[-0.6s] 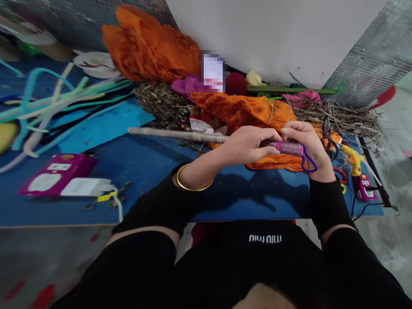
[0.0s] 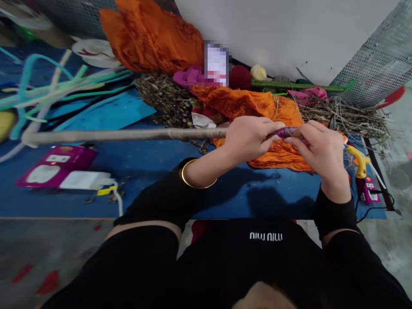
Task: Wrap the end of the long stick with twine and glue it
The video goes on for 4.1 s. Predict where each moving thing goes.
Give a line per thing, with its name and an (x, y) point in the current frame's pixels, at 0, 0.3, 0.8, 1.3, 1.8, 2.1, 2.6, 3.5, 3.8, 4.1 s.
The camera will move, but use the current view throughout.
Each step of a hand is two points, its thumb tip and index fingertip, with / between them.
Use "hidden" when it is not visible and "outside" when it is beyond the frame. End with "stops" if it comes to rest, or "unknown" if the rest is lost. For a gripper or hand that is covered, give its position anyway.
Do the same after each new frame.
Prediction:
long wrapped stick with purple end and loop: (187, 134) (178, 136) (184, 137) (182, 137) (183, 135) (174, 133) (174, 134) (175, 133) (177, 134) (183, 136)
thin beige twine: (300, 131) (304, 122) (288, 134) (281, 134) (279, 131) (285, 134) (282, 130) (283, 130) (280, 131) (278, 134)
left hand: (279, 136)/(284, 128) (275, 127)/(279, 118) (277, 128)/(279, 115) (274, 124)/(277, 114) (272, 124)/(276, 117) (276, 126)/(278, 114) (275, 124)/(276, 112) (274, 124)/(276, 112) (274, 124)/(277, 112) (272, 127)/(278, 118)
right hand: (289, 137)/(295, 145) (311, 138)/(302, 151) (299, 145)/(286, 162) (273, 158)/(271, 168) (263, 158)/(265, 166) (303, 154)/(293, 168) (295, 150)/(285, 164) (300, 148)/(290, 164) (291, 152)/(283, 165) (276, 155)/(272, 165)

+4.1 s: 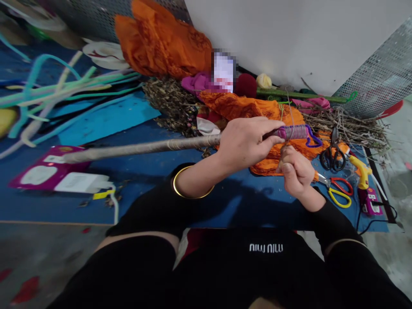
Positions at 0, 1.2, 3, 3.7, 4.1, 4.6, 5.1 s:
long wrapped stick with purple end and loop: (189, 143) (152, 133) (90, 136) (159, 134) (170, 136) (207, 143) (212, 138)
thin beige twine: (285, 144) (281, 136) (289, 129) (286, 148) (286, 140) (290, 125) (292, 128)
left hand: (279, 136)/(284, 127) (266, 118)/(262, 116) (229, 76)/(225, 59) (267, 114)/(267, 104) (272, 126)/(271, 118) (278, 158)/(280, 148) (278, 165)/(281, 161)
right hand: (284, 166)/(278, 175) (280, 162)/(278, 165) (325, 132)/(325, 130) (299, 168)/(284, 172) (299, 122)/(298, 145) (294, 114)/(299, 129) unknown

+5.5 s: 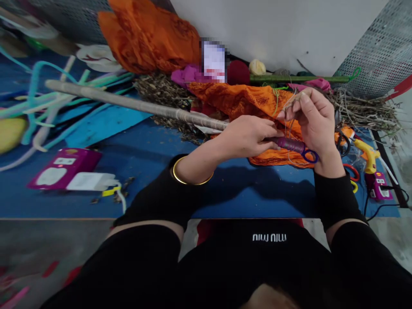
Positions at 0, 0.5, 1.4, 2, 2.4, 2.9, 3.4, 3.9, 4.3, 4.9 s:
long wrapped stick with purple end and loop: (185, 116) (160, 126) (137, 129) (86, 99) (69, 110) (77, 99) (75, 97) (109, 120) (126, 127) (166, 131)
thin beige twine: (287, 112) (289, 101) (285, 125) (323, 96) (321, 88) (334, 111) (309, 107) (310, 86) (288, 106) (291, 123)
left hand: (274, 143)/(283, 140) (271, 127)/(277, 119) (256, 104)/(262, 91) (245, 108)/(251, 105) (228, 91)/(235, 81) (237, 99)/(245, 90) (229, 91)/(242, 82) (246, 95)/(255, 79) (258, 102)/(264, 87) (266, 114)/(267, 102)
right hand: (299, 90)/(297, 110) (297, 103)/(288, 120) (292, 154)/(298, 159) (308, 98)/(308, 103) outside/(365, 82) outside/(399, 50) (345, 101)/(350, 89) (328, 83)/(325, 75) (308, 106)/(288, 124) (310, 108)/(297, 145)

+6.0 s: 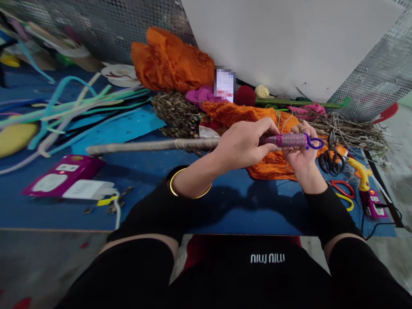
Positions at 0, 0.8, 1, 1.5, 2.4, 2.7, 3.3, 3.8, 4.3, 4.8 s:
long wrapped stick with purple end and loop: (196, 144) (205, 140) (204, 135) (172, 130) (153, 134) (139, 138) (157, 128) (132, 127) (127, 140) (160, 147)
thin beige twine: (293, 129) (289, 139) (288, 138) (296, 127) (314, 125) (318, 120) (328, 108) (333, 123) (322, 116) (294, 132)
left hand: (274, 146)/(274, 136) (275, 161)/(277, 155) (275, 160)/(278, 155) (272, 144)/(272, 141) (262, 130)/(269, 122) (254, 120)/(260, 108) (259, 134)/(269, 123) (247, 119)/(254, 109) (249, 114)/(257, 100) (271, 127)/(274, 117)
right hand: (301, 119)/(305, 136) (297, 112)/(294, 138) (295, 117)/(293, 138) (297, 127)/(300, 142) (332, 115)/(331, 120) (342, 122)/(341, 125) outside/(362, 92) outside/(392, 103) (345, 118)/(336, 120) (306, 132)/(291, 148)

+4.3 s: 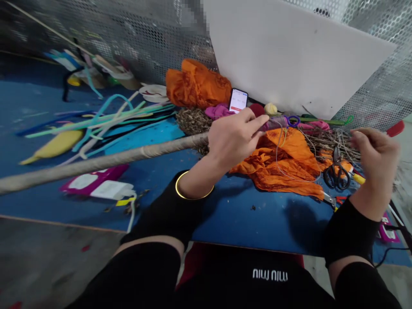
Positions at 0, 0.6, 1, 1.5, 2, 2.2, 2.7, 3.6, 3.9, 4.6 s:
long wrapped stick with purple end and loop: (158, 149) (181, 156) (201, 157) (208, 156) (212, 159) (222, 159) (225, 156) (214, 148) (214, 149) (175, 152)
thin beige twine: (325, 133) (299, 147) (295, 159) (298, 158) (298, 145) (299, 146) (297, 151) (301, 145) (300, 147) (308, 164)
left hand: (259, 130)/(266, 118) (277, 141)/(281, 132) (280, 150)/(282, 140) (275, 144)/(279, 135) (284, 161)/(284, 153) (286, 171)/(288, 162) (285, 171)/(287, 166) (282, 165)/(287, 158) (283, 163)/(289, 158) (269, 137)/(273, 129)
right hand: (346, 136)/(338, 137) (309, 148)/(295, 161) (312, 144)/(306, 167) (312, 147)/(308, 169) (304, 136)/(309, 150) (300, 132)/(309, 146) (296, 130)/(301, 146) (301, 146)/(302, 160) (301, 147)/(305, 160) (331, 162)/(334, 166)

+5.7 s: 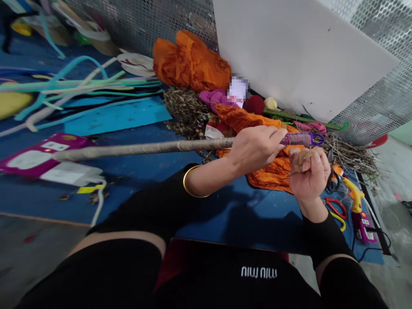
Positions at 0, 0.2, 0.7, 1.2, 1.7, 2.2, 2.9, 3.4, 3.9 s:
long wrapped stick with purple end and loop: (192, 145) (197, 144) (199, 148) (213, 148) (219, 147) (219, 144) (218, 134) (217, 140) (212, 137)
thin beige twine: (299, 159) (301, 161) (298, 158) (297, 162) (296, 161) (294, 146) (300, 146) (304, 145) (300, 147)
left hand: (284, 144)/(283, 134) (285, 144)/(284, 135) (280, 144)/(284, 133) (284, 157)/(286, 146) (283, 157)/(281, 151) (284, 162)/(278, 156) (289, 166)/(284, 158) (283, 165)/(285, 160) (283, 163)/(282, 162)
right hand: (316, 148)/(308, 171) (318, 155)/(310, 178) (315, 151)/(307, 172) (302, 137)/(305, 152) (300, 136)/(306, 149) (293, 135)/(301, 146) (305, 132)/(310, 144) (302, 146)/(316, 156) (292, 160)/(301, 165)

